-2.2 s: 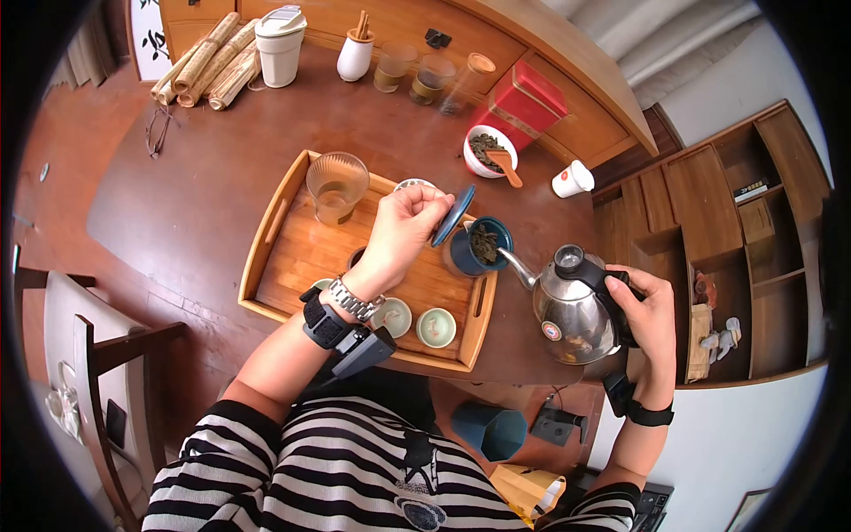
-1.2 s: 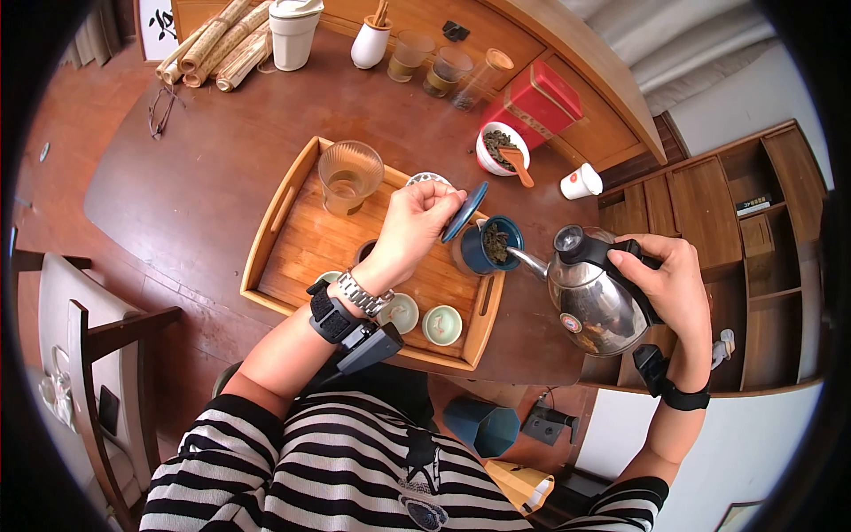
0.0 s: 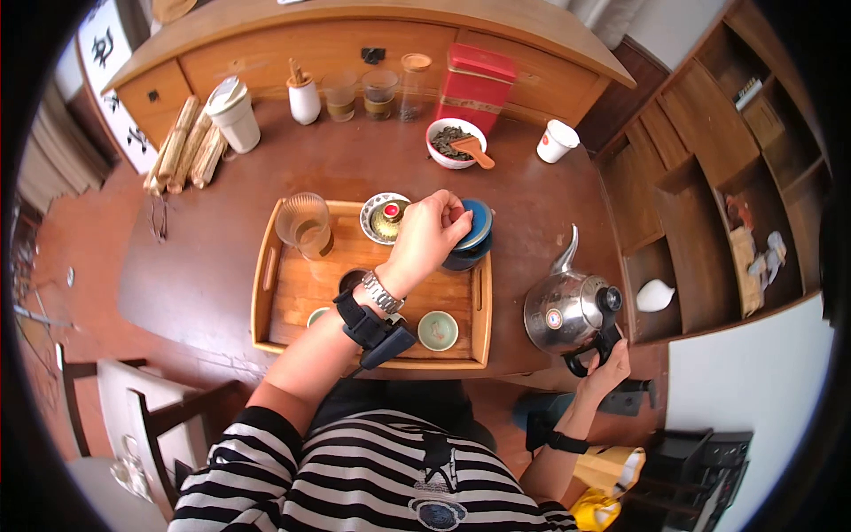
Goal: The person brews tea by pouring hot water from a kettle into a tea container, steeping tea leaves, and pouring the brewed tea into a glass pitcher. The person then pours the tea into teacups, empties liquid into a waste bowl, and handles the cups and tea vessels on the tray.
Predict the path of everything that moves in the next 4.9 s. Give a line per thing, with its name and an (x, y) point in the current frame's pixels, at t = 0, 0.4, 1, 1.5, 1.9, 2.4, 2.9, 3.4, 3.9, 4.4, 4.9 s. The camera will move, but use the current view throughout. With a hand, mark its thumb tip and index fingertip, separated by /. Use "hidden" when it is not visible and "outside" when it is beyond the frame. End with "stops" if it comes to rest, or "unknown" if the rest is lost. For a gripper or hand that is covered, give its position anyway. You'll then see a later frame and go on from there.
stainless steel gooseneck kettle: (568, 313) (578, 305) (580, 303) (577, 302) (472, 322) stops
blue teapot lid with red knob: (472, 222) (463, 233) (462, 234) (471, 233) (471, 233) (479, 231) (488, 233) (485, 225) (446, 205) (437, 199) (430, 191)
blue ceramic teapot: (467, 247) (467, 247) (467, 247) (467, 247) (467, 247) (457, 245) (465, 241) (461, 243) (439, 234) (444, 229) (440, 219)
green-gold gaiwan lid with red knob: (390, 218) (390, 218) (390, 218) (390, 218) (390, 218) (399, 217) (412, 282) (437, 306) (437, 302) (429, 293) (420, 281)
left hand: (469, 217)/(455, 217) (474, 233)/(463, 227) (474, 235)/(467, 227) (473, 238)/(473, 220) (409, 220)/(397, 193) (400, 217)/(390, 206) (422, 275)/(408, 266) (446, 299)/(440, 300) (441, 289)/(442, 291) (435, 277)/(440, 283) (426, 264)/(433, 272)
right hand: (627, 338)/(609, 326) (612, 330)/(607, 319) (614, 329)/(612, 317) (616, 329)/(611, 316) (620, 334)/(636, 321) (445, 259)/(466, 213) (445, 263)/(473, 217) (440, 253)/(463, 212) (403, 239)/(408, 195) (395, 235)/(393, 189) (385, 223)/(383, 182)

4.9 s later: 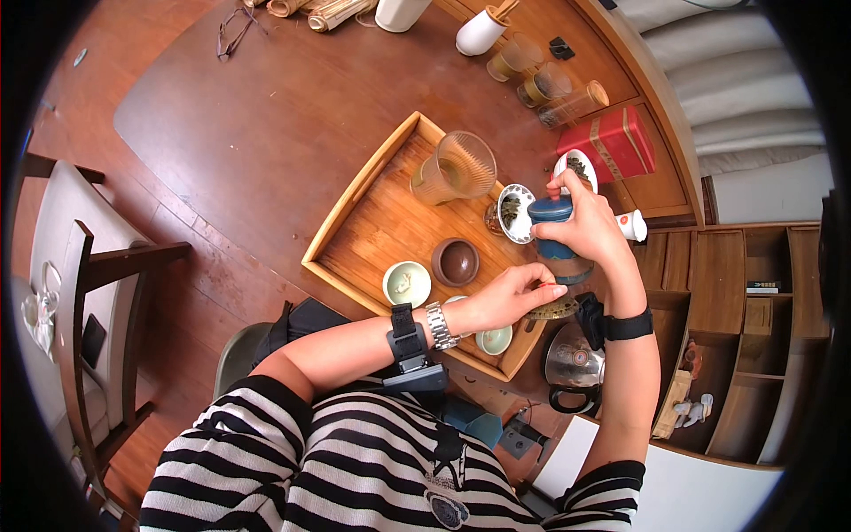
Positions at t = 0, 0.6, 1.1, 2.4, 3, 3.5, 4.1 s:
blue teapot lid with red knob: (551, 209) (549, 206) (548, 211) (572, 255) (563, 261) (570, 264) (574, 266)
blue ceramic teapot: (561, 247) (566, 246) (566, 248) (550, 262) stops
green-gold gaiwan lid with red knob: (552, 305) (555, 294) (555, 292) (539, 307) (548, 288) (539, 225) (536, 225)
left hand: (559, 291)/(552, 297) (560, 280)/(558, 289) (559, 278)/(558, 291) (543, 295)/(533, 299) (544, 274)/(534, 261) (536, 218)/(529, 196) (533, 221)/(526, 196)
right hand: (541, 230)/(556, 191) (540, 227)/(556, 187) (540, 231)/(552, 194) (549, 268)/(585, 247) (544, 276)/(580, 257) (548, 283)/(588, 257) (584, 292)/(613, 283)

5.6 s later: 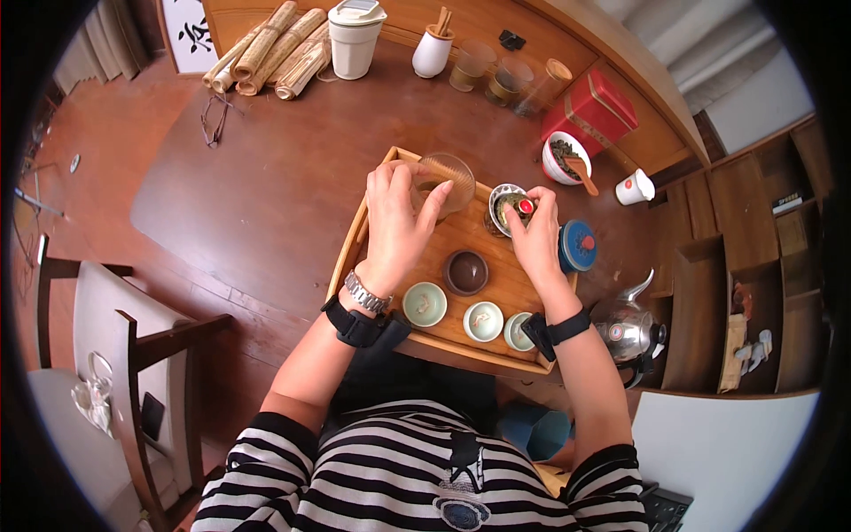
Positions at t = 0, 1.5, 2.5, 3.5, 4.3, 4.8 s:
green-gold gaiwan lid with red knob: (515, 210) (497, 178) (485, 169) (476, 166) (508, 201) (505, 205)
gaiwan bowl with patterned white rim: (508, 211) (489, 181) (478, 175) (471, 173) (503, 204) (501, 207)
right hand: (507, 208)/(531, 195) (498, 203)/(500, 162) (491, 194)/(463, 155) (473, 175)/(452, 160) (492, 218)/(522, 191) (488, 223)/(518, 199)

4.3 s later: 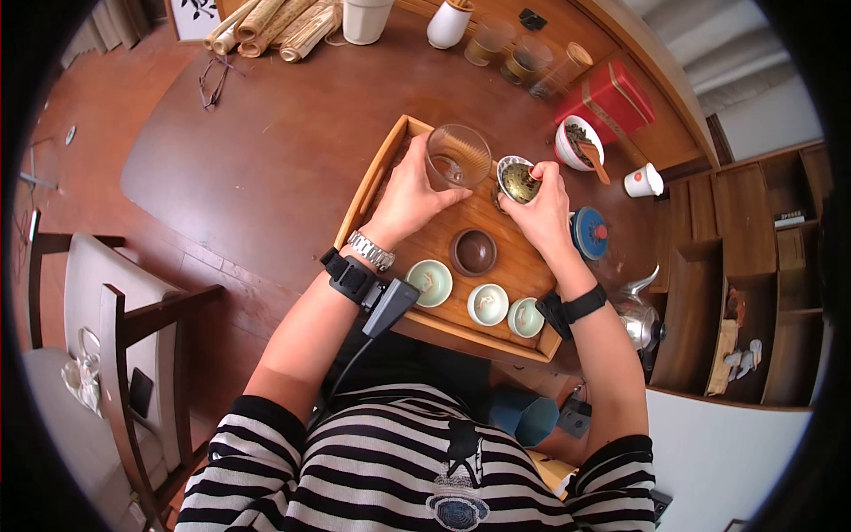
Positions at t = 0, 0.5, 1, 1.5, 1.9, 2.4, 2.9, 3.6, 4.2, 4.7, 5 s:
ribbed glass pitcher: (456, 158) (454, 160) (451, 158) (473, 197) (479, 215) (490, 224) (497, 226) (494, 222) (471, 174) (466, 165) (466, 167)
brown clay cup: (473, 251) (473, 251) (473, 251) (471, 247) (492, 250) (501, 255) (504, 255) (506, 254) (495, 258) (465, 277) (457, 283)
left hand: (466, 192)/(437, 134) (467, 193)/(442, 136) (464, 191)/(449, 143) (458, 224)/(479, 164) (458, 234)/(492, 180) (464, 231)/(509, 191) (465, 228)/(518, 197) (462, 221)/(516, 192) (471, 208)/(471, 155) (468, 205)/(456, 143) (469, 208)/(460, 148)
right hand: (504, 197)/(537, 173) (499, 202)/(533, 181) (501, 268)/(534, 236) (457, 268)/(493, 228) (477, 266)/(512, 233) (485, 269)/(521, 239) (487, 268)/(523, 240) (488, 269)/(522, 239) (475, 275)/(512, 239) (447, 298)/(479, 250) (442, 304)/(469, 255)

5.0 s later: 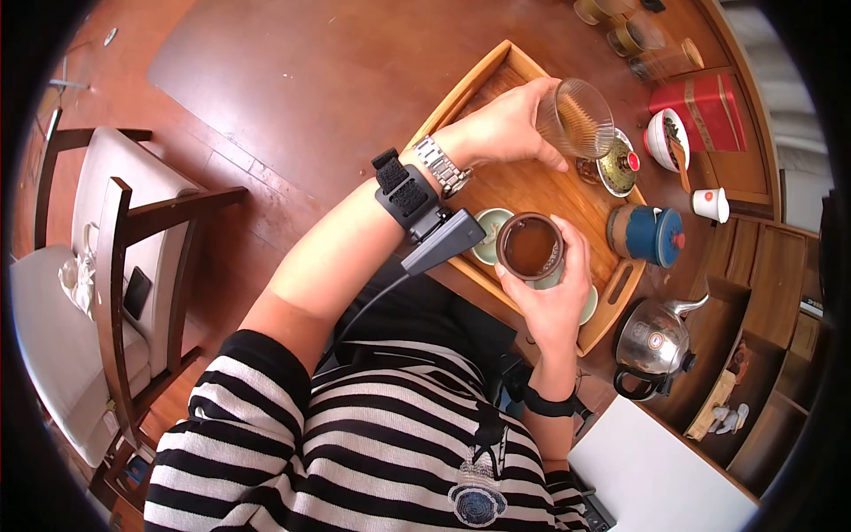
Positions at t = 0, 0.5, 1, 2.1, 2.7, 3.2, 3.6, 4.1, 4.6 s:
brown clay cup: (531, 247) (530, 246) (528, 245) (587, 291) (579, 292) (583, 291) (581, 284) (521, 249) (546, 240)
left hand: (566, 166)/(569, 97) (560, 152)/(567, 96) stops
right hand: (505, 266)/(554, 220) (509, 265)/(555, 217) (506, 265)/(550, 217) (565, 304)/(610, 270) (566, 309)/(602, 270) (563, 306)/(606, 268) (558, 301)/(604, 258) (523, 271)/(529, 216) (520, 265)/(567, 212)

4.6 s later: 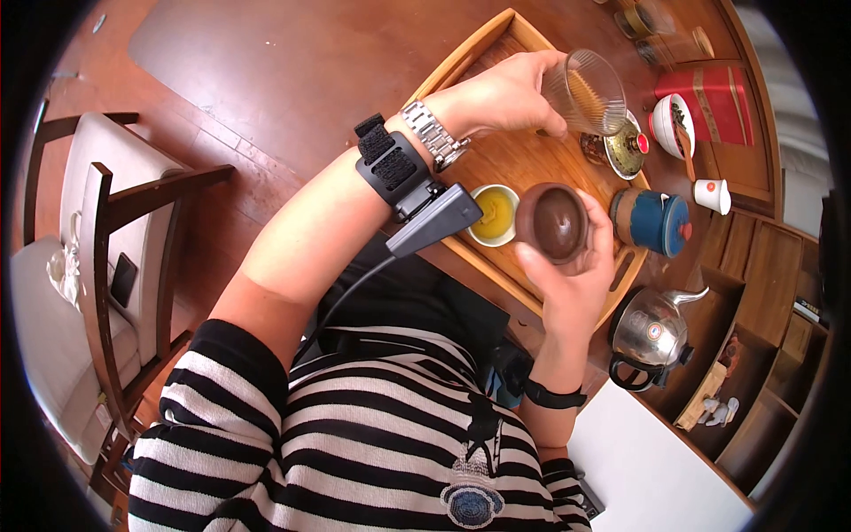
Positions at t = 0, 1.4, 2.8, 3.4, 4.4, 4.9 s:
ribbed glass pitcher: (584, 93) (621, 215) (639, 215) (569, 67) (571, 77) (567, 77)
brown clay cup: (552, 222) (605, 260) (609, 276) (607, 309) (605, 298) (616, 282)
left hand: (568, 136)/(586, 89) (594, 200)/(660, 192) (613, 202)/(682, 193) (577, 112)/(570, 47) (566, 119)/(566, 62) (562, 123)/(562, 62)
right hand: (521, 249)/(573, 192) (578, 269)/(627, 247) (583, 287)/(628, 265) (584, 319)/(630, 296) (598, 312)/(607, 274) (591, 286)/(634, 264)

